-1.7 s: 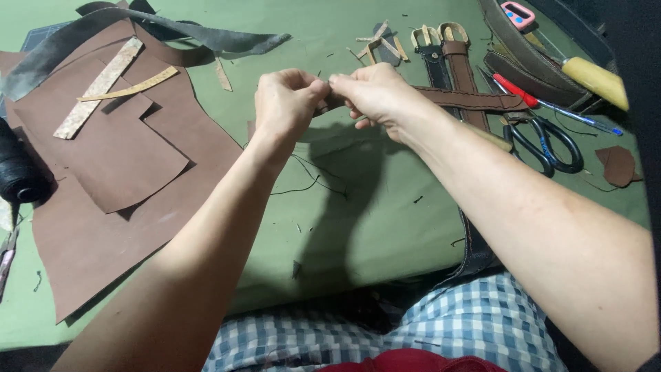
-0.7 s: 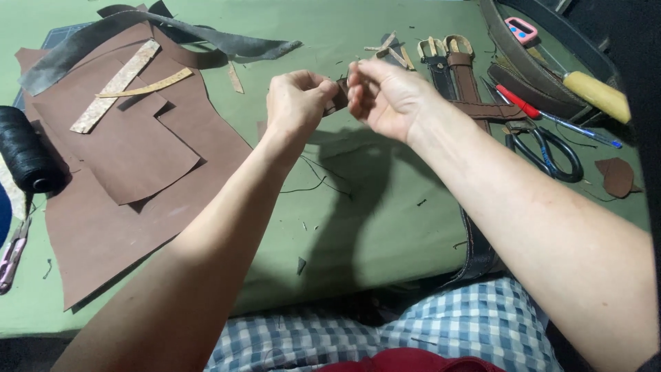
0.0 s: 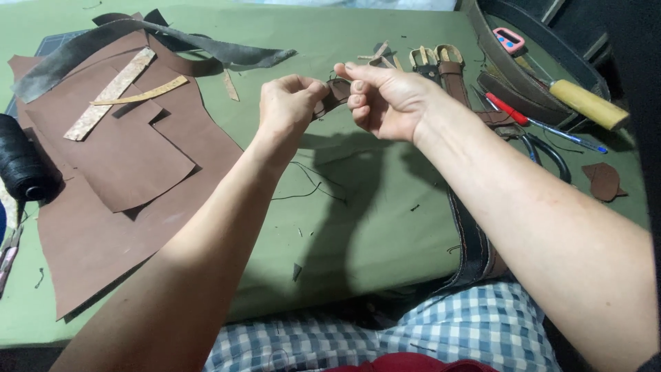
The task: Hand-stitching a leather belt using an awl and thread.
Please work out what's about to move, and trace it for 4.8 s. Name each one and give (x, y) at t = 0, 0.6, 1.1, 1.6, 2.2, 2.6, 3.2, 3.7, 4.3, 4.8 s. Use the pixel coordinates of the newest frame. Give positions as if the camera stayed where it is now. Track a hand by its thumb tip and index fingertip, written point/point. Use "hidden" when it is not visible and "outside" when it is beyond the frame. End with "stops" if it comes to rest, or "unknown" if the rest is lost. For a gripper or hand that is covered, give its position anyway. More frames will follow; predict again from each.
brown leather strap with black edge stitching: (337, 93) (333, 99) (358, 109) (365, 114) (370, 115) (368, 115) (366, 112) (367, 113) (332, 117) (365, 113)
long black stitching thread: (333, 79) (329, 80) (340, 79) (349, 105) (358, 105) (354, 102) (360, 100) (366, 153) (334, 144) (370, 156)
left hand: (322, 88)/(324, 95) (314, 99)/(316, 105) (312, 105)/(312, 110) (305, 135)/(305, 139) (306, 137)/(305, 141) (306, 134)/(304, 135) (309, 130)/(310, 133) (309, 131)/(305, 130) (307, 131)/(305, 131) (306, 132)/(310, 133)
right hand: (341, 65)/(338, 68) (344, 63)/(340, 66) (374, 50)/(370, 48) (394, 86)/(387, 80) (410, 91)/(403, 85) (404, 87)/(399, 72) (424, 71)/(420, 64) (409, 100)/(406, 90) (346, 131)/(340, 137) (438, 111)/(431, 114)

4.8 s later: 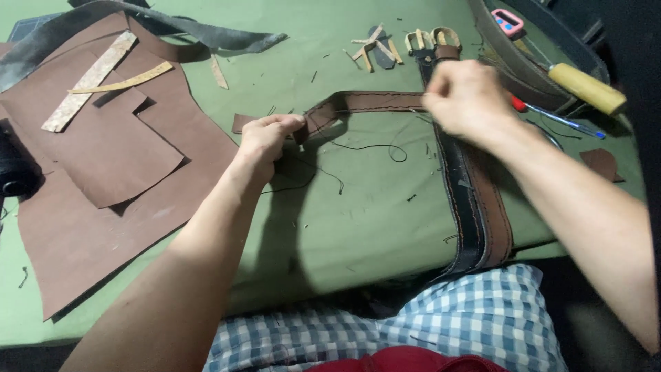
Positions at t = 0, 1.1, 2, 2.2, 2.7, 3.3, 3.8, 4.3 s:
brown leather strap with black edge stitching: (362, 101) (323, 98) (331, 102) (334, 105) (332, 109) stops
long black stitching thread: (367, 146) (356, 164) (357, 165) (356, 163) (356, 161) (356, 162) (301, 102) (356, 159)
left hand: (299, 122)/(303, 123) (290, 82)/(295, 80) (306, 91)/(314, 81) (318, 95)/(317, 107) (313, 102)/(311, 116) (303, 108)/(309, 100) (247, 89)/(264, 88) (283, 59)/(298, 56)
right hand: (437, 98)/(429, 102) (328, 95)/(334, 95) (335, 98)/(341, 98) (335, 104)/(340, 103) (327, 97)/(329, 104) (333, 105)/(332, 110) (339, 105)/(339, 110) (338, 105)/(338, 109)

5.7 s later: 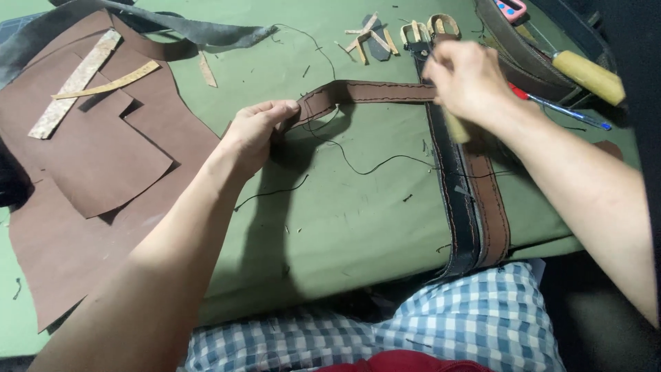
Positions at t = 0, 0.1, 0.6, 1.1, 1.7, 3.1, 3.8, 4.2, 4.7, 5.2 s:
brown leather strap with black edge stitching: (362, 91) (362, 91) (314, 98) (316, 99) (315, 100) (370, 90) (367, 88) (352, 89) stops
awl with slim pale wooden handle: (452, 122) (435, 118) (356, 135) (359, 136) (354, 135) (348, 142) (332, 147) (307, 120) (300, 115) (305, 118)
left hand: (295, 108)/(298, 112) (296, 106)/(295, 115) (295, 105)/(302, 106) (298, 105)/(303, 108) (299, 109)/(305, 107) (300, 109)/(308, 98) (289, 105)/(292, 95) (283, 89)/(287, 112) (290, 93)/(286, 104) (296, 102)/(291, 115)
right hand: (433, 65)/(427, 79) (394, 72)/(384, 79) (314, 108)/(315, 73) (318, 111)/(313, 85) (314, 112)/(312, 93) (313, 111)/(315, 100) (299, 125)/(321, 98) (310, 128)/(323, 115) (298, 120)/(300, 136) (308, 126)/(330, 109)

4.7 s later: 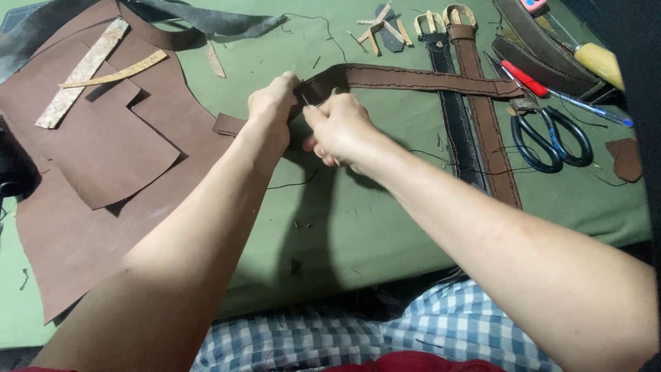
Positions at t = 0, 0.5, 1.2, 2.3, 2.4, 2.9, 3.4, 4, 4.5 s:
brown leather strap with black edge stitching: (362, 75) (364, 76) (363, 79) (370, 81) (367, 86) (384, 89) (380, 87) (379, 87) (374, 88)
awl with slim pale wooden handle: (310, 106) (314, 110) hidden (340, 124) (337, 127) (363, 159) (361, 161) (352, 159) (344, 122)
long black stitching thread: (335, 41) (335, 41) (335, 41) (335, 41) (335, 41) (318, 65) (308, 68) (311, 57) (313, 56)
left hand: (298, 84)/(294, 95) (305, 94)/(299, 107) (306, 99)/(297, 114) (271, 85)/(290, 88) (299, 66)/(315, 67) (301, 62)/(311, 98) (301, 84)/(293, 94) (322, 98)/(315, 102) (318, 104)/(323, 107)
right hand: (307, 111)/(309, 128) (318, 118)/(340, 101) (306, 107)/(309, 124) (339, 129)/(327, 86) (334, 132)/(323, 86) (339, 118)/(338, 84) (336, 122)/(336, 83) (334, 123)/(332, 69) (341, 131)/(337, 67)

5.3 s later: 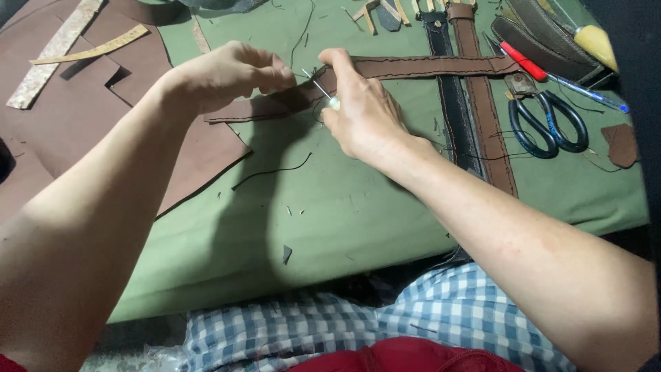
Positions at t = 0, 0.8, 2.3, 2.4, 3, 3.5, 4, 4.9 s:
brown leather strap with black edge stitching: (370, 67) (371, 67) (374, 68) (373, 68) (375, 67) (372, 66) (371, 66) (323, 84)
awl with slim pale wooden handle: (335, 104) (335, 104) (351, 125) (355, 120) (365, 118) (357, 121) (386, 117) hidden
long black stitching thread: (297, 43) (299, 45) (304, 37) (303, 38) (304, 34) (325, 87) (336, 120) (335, 134)
left hand: (293, 81)/(284, 87) (301, 67)/(294, 76) (318, 88)/(321, 88) (318, 87)/(320, 89) (314, 80)/(319, 81) (314, 82)/(315, 86) (315, 79)/(316, 84) (303, 77)/(310, 80)
right hand: (333, 114)/(324, 60) (334, 112)/(322, 59) (334, 92)/(331, 82) (336, 89)/(332, 92) (341, 88)/(331, 82) (340, 92)/(329, 84) (352, 92)/(342, 86) (328, 74)/(331, 71)

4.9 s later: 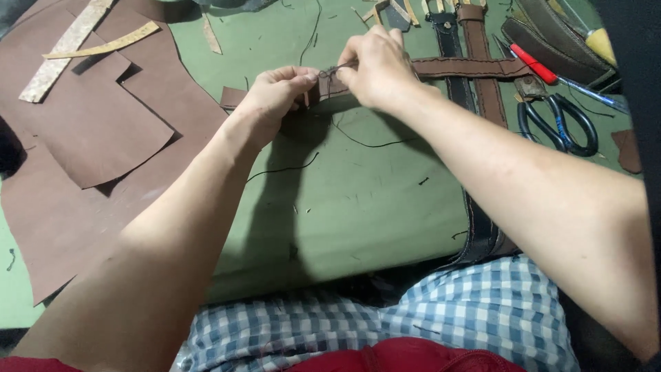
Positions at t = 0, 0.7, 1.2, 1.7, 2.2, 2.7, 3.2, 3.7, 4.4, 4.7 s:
brown leather strap with black edge stitching: (333, 85) (329, 81) (326, 84) (326, 79) (333, 62) (328, 64) (401, 65) stops
long black stitching thread: (343, 134) (344, 129) (346, 132) (346, 129) (312, 34) (312, 34) (317, 55) (319, 59) (317, 36) (316, 34)
left hand: (313, 78)/(320, 80) (307, 69)/(309, 89) (316, 65)/(312, 85) (306, 60)/(307, 76) (306, 62)/(312, 73) (306, 63)/(308, 78) (306, 59)/(314, 68) (315, 62)/(315, 75) (305, 95)/(327, 63) (311, 73)/(326, 64)
right hand: (338, 74)/(341, 71) (341, 65)/(338, 67) (336, 68)/(337, 68) (339, 66)/(337, 60) (313, 89)/(330, 87) (319, 86)/(334, 81) (329, 68)/(320, 76) (327, 74)/(323, 79) (327, 63)/(322, 67) (331, 68)/(324, 72)

